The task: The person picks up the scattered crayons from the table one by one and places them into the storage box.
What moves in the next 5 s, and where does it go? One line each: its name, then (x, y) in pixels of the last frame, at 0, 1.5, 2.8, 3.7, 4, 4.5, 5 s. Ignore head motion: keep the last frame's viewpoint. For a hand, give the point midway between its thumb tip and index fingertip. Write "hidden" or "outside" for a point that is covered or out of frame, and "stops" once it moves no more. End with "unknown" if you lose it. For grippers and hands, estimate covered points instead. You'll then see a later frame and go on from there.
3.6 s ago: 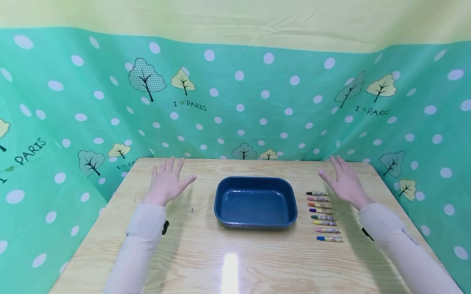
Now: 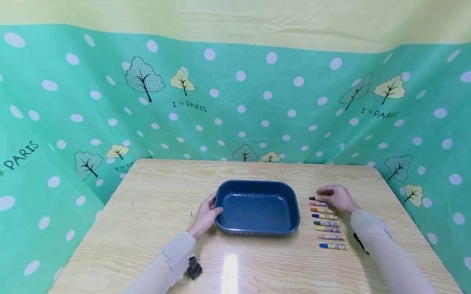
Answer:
black crayon: (319, 198) (311, 190) (286, 189) (269, 192) (265, 191) (261, 196) (261, 196)
right hand: (316, 196) (312, 189) (284, 188) (266, 191) (261, 192) (258, 196) (258, 196)

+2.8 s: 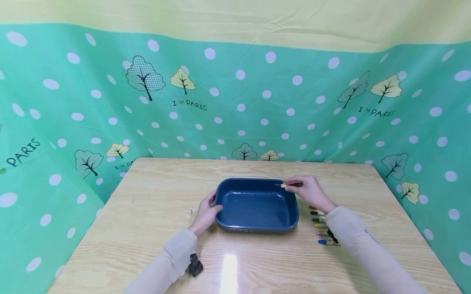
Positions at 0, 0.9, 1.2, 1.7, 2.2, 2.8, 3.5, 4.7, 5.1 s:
black crayon: (285, 186) (268, 189) (264, 189) (260, 194) stops
right hand: (283, 186) (266, 189) (261, 190) (258, 194) (258, 194) (257, 192) (268, 177) (319, 198) (317, 202)

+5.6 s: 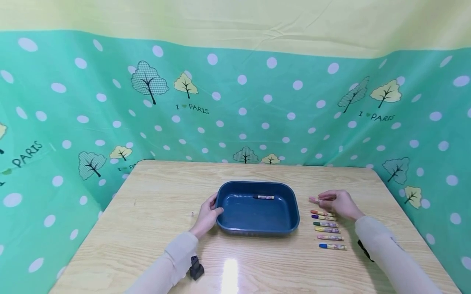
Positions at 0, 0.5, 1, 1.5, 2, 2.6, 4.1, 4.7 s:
pink crayon: (319, 201) (304, 190) (285, 187) (268, 191) (260, 196) (262, 201) stops
right hand: (317, 201) (303, 189) (283, 187) (266, 192) (258, 197) (259, 195) (277, 188) (306, 193)

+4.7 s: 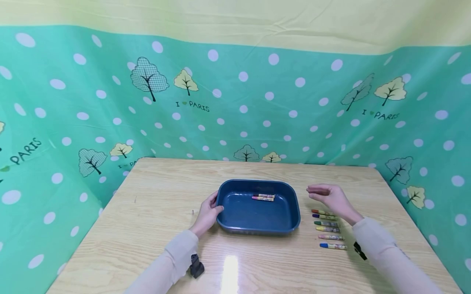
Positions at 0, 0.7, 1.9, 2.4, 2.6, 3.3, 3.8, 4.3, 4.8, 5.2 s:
orange crayon: (322, 212) (322, 212) (321, 208) (315, 194) (310, 188) (282, 191) (264, 195) (262, 200) stops
right hand: (308, 192) (320, 205) (317, 208) (313, 194) (308, 188) (280, 190) (261, 195) (258, 199) (259, 191) (277, 189)

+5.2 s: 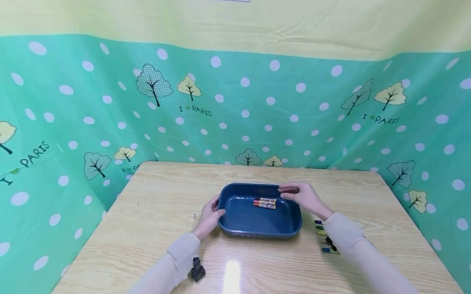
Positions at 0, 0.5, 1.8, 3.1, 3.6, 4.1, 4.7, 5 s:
dark purple crayon: (319, 222) (319, 222) (323, 212) (268, 198) (262, 204) (265, 212) stops
right hand: (278, 192) (308, 203) (324, 214) (267, 198) (261, 205) (261, 202) (274, 196) (293, 198)

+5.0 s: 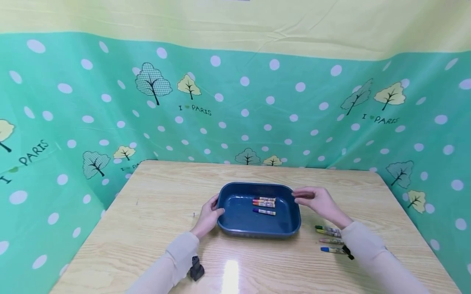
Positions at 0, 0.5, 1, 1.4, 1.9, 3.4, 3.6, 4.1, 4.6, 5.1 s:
green crayon: (327, 229) (327, 229) (327, 229) (326, 226) (325, 223) (264, 202) (263, 203) (264, 208) stops
right hand: (292, 197) (321, 215) (328, 226) (327, 225) (325, 224) (263, 204) (262, 205) (260, 202) (264, 197) (297, 201)

